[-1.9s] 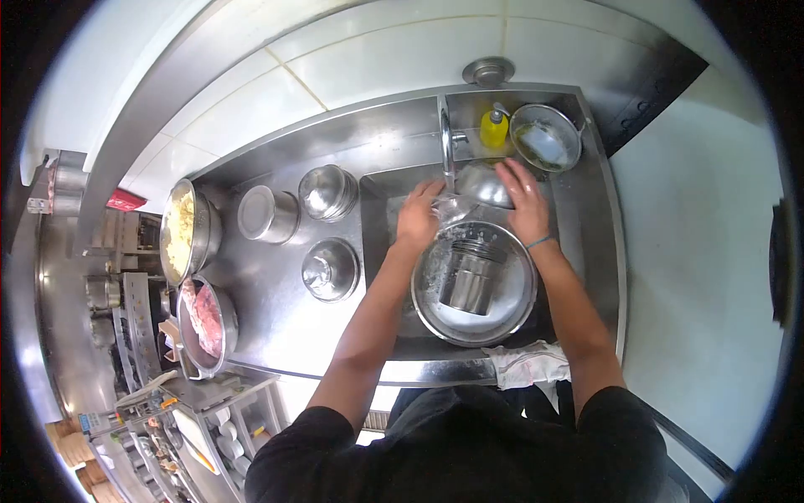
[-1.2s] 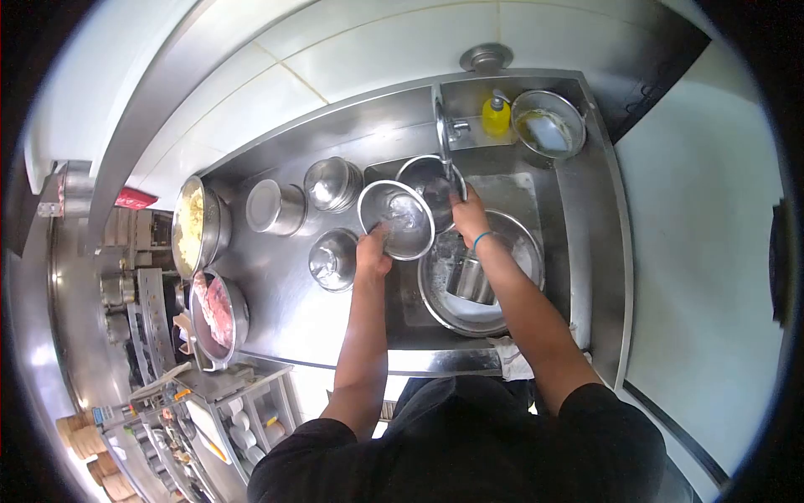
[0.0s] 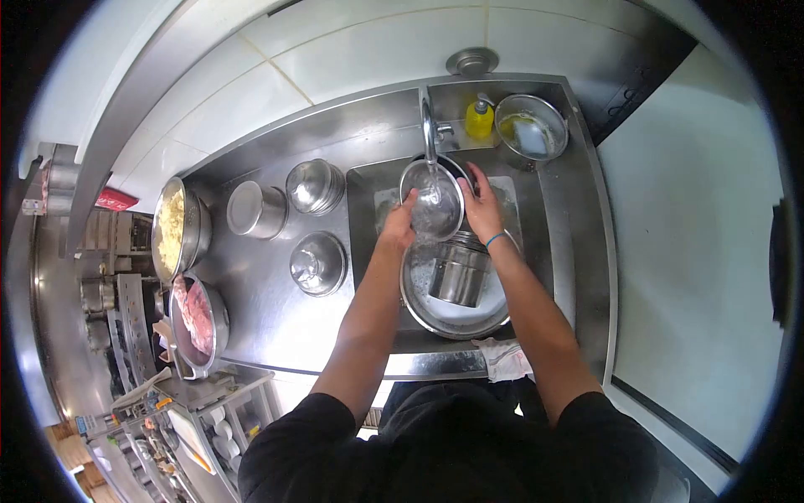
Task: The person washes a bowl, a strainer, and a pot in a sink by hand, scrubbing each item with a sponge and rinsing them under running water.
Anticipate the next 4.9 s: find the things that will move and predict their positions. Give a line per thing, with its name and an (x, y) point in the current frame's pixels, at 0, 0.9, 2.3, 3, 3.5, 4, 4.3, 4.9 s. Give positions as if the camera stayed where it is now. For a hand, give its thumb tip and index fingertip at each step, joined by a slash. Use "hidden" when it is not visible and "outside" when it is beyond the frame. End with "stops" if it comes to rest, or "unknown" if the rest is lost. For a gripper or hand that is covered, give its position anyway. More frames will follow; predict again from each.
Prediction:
small steel bowl: (452, 176) (352, 233) (313, 261) stops
small steel bowl: hidden hidden (465, 249) (430, 240) (418, 200) (434, 227) (432, 214) (458, 224)
pale blue sponge: (530, 137) (530, 137) (528, 111) (443, 209) (425, 210) (431, 213) (435, 214) (426, 224)
left hand: (413, 189)/(421, 191) (316, 259)/(316, 227) (477, 255)/(462, 250) (416, 198)/(433, 213) (403, 195)/(420, 190) (410, 191)/(425, 201) (428, 196)/(426, 203) (418, 203)/(443, 215)
right hand: (460, 179)/(469, 165) (393, 222)/(377, 224) (530, 123)/(539, 109) (444, 215)/(446, 204) (435, 224)/(435, 200) (463, 194)/(451, 202) (425, 219)/(435, 207) (427, 224)/(425, 210)

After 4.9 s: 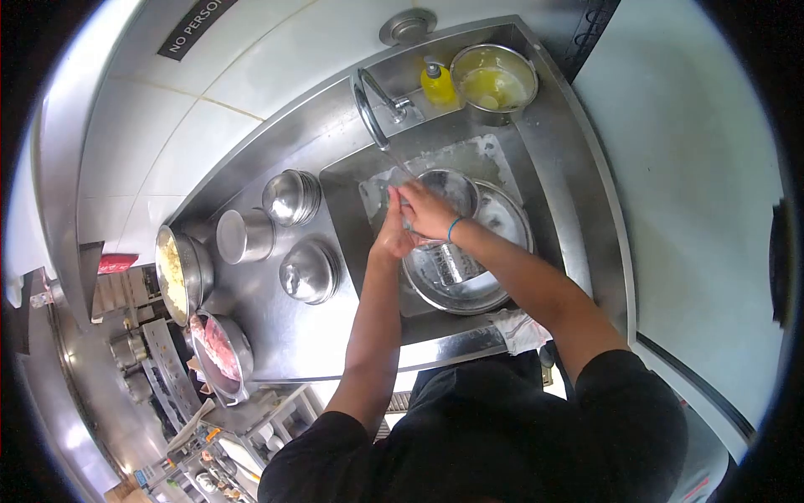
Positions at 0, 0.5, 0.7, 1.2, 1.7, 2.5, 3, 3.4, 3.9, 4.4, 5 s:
small steel bowl: (443, 199) (438, 171) (433, 169) (436, 163) (412, 208) (307, 273) stops
small steel bowl: hidden hidden hidden hidden hidden hidden (453, 219) (420, 208) (413, 204) (419, 214) (414, 198)
pale blue sponge: (407, 209) (435, 220) (446, 224) (471, 234) (478, 234) (476, 228) (501, 234) (443, 208) (446, 183) (451, 173) (403, 224)
left hand: (392, 189)/(424, 194) (416, 183)/(412, 177) (409, 181)/(414, 151) (412, 174)/(426, 144) (382, 218)/(382, 197) (359, 265)/(346, 246) (454, 222)/(443, 226) (395, 188)/(412, 199) (376, 202)/(397, 189) (385, 195)/(403, 195) (391, 194)/(404, 198)
right hand: (407, 209)/(402, 195) (433, 198)/(428, 190) (455, 214)/(450, 205) (474, 237)/(473, 227) (482, 238)/(482, 226) (481, 234)/(482, 224) (496, 237)/(497, 229) (449, 223)/(446, 206) (441, 192)/(443, 180) (441, 167)/(436, 170) (416, 231)/(413, 219)

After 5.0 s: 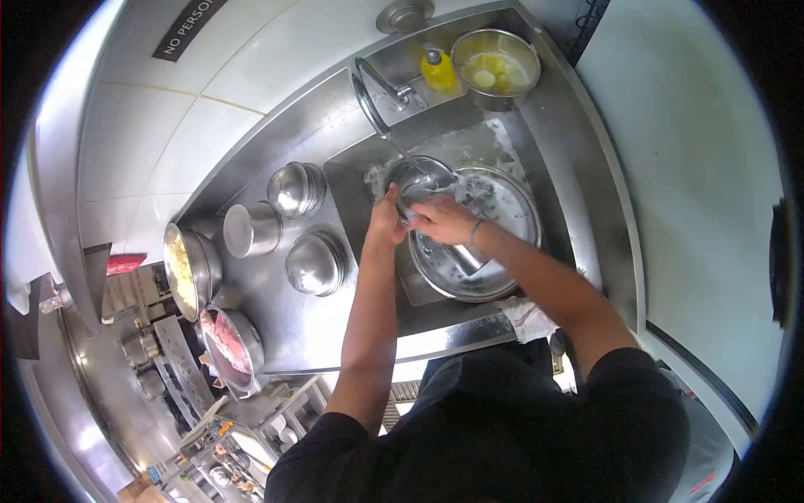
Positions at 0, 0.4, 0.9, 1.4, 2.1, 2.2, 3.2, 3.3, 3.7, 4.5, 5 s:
small steel bowl: (420, 186) (444, 178) (416, 162) (430, 159) (309, 262) stops
small steel bowl: hidden hidden hidden hidden hidden hidden (431, 196) (434, 220) (418, 189) (444, 200) (427, 194)
pale blue sponge: (408, 213) (419, 200) (494, 223) (494, 216) (486, 217) (493, 217) (432, 221) (428, 193) (421, 198) (436, 184) (443, 176)
left hand: (396, 182)/(410, 186) (414, 175)/(425, 177) (401, 177)/(399, 164) (406, 175)/(414, 141) (344, 284)/(320, 265) (361, 262)/(342, 245) (402, 180)/(420, 194) (406, 186)/(421, 196) (389, 188)/(407, 177) (407, 168)/(411, 179) (398, 183)/(411, 189)
right hand: (422, 219)/(418, 207) (428, 203)/(421, 188) (496, 227)/(497, 217) (496, 219)/(495, 206) (488, 222)/(487, 211) (488, 219)/(486, 208) (436, 218)/(429, 199) (433, 195)/(427, 180) (429, 206)/(431, 182) (453, 168)/(446, 174) (445, 194)/(443, 186)

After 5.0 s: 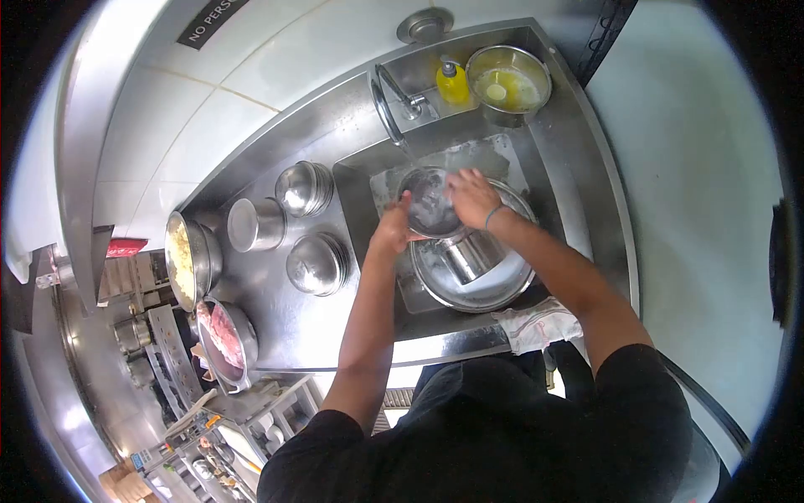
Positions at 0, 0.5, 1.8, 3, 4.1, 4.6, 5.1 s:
small steel bowl: (432, 202) (443, 201) (415, 184) (313, 265) stops
small steel bowl: hidden hidden hidden (453, 203) (433, 192) (438, 207) (426, 191)
pale blue sponge: (450, 186) (450, 216) (487, 231) (495, 246) (501, 70) (442, 183) (421, 204)
left hand: (405, 190)/(418, 197) (415, 192)/(424, 198) (391, 196)/(387, 175) (438, 199)/(425, 192) (408, 175)/(423, 182) (417, 168)/(432, 182) (403, 192)/(419, 181)
right hand: (451, 204)/(449, 196) (452, 220)/(451, 215) (489, 238)/(488, 226) (496, 251)/(496, 240) (506, 74)/(505, 63) (439, 187)/(434, 169) (432, 213)/(429, 190)

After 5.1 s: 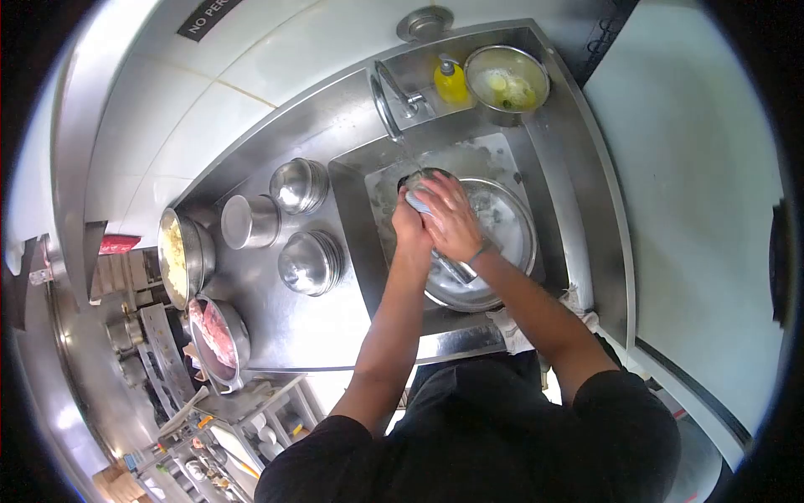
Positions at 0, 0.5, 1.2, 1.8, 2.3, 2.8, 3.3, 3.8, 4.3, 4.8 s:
small steel bowl: (422, 189) (437, 208) (438, 217) (442, 174) (452, 161) (433, 156) (408, 186) (293, 269) (306, 263) (306, 263)
pale blue sponge: (417, 201) (425, 193) (434, 183) (481, 221) (517, 235) (509, 235) (507, 240) (498, 235) (503, 244) (501, 237)
left hand: (399, 189)/(415, 179) (399, 173)/(413, 181) (411, 201)/(425, 205) (422, 183)/(420, 170) (427, 170)/(433, 135) (402, 170)/(419, 138) (380, 196)/(374, 175) (309, 283)/(285, 261) (426, 211)/(405, 194) (447, 222)/(436, 219)
right hand: (428, 210)/(426, 187) (457, 180)/(440, 186) (441, 201)/(436, 193) (479, 231)/(481, 218) (510, 240)/(517, 227) (503, 239)/(509, 225) (504, 244)/(509, 230) (494, 238)/(498, 226) (498, 249)/(503, 237) (495, 242)/(500, 229)

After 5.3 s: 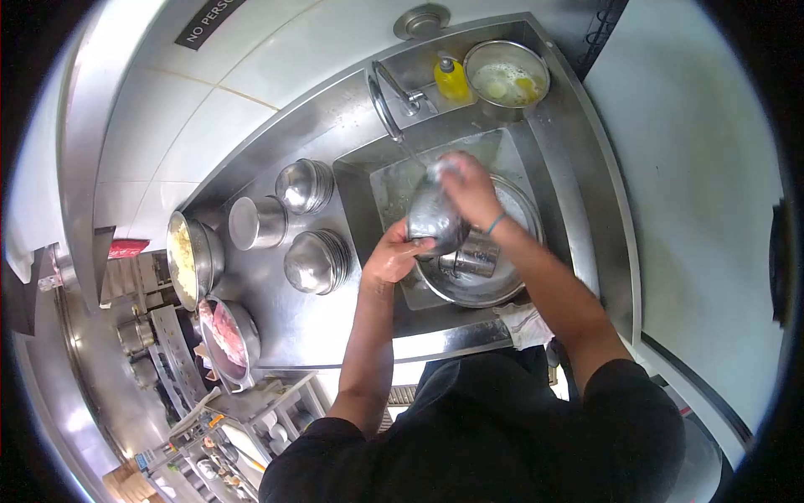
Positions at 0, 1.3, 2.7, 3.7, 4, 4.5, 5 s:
small steel bowl: (436, 216) (447, 182) (435, 155) (435, 186) (431, 176) (299, 265) (311, 262)
pale blue sponge: (441, 170) (456, 182) (476, 207) (510, 234) (509, 233) (509, 209) (499, 74)
left hand: (430, 242)/(434, 219) (427, 179)/(431, 177) (413, 176)/(411, 141) (416, 189)/(418, 179) (403, 179)/(408, 149) (308, 290)/(287, 267) (410, 247)/(401, 237)
right hand: (443, 180)/(440, 169) (439, 194)/(447, 185) (479, 214)/(478, 204) (508, 237)/(509, 224) (503, 233)/(505, 220) (509, 215)/(512, 202) (504, 75)/(500, 61)

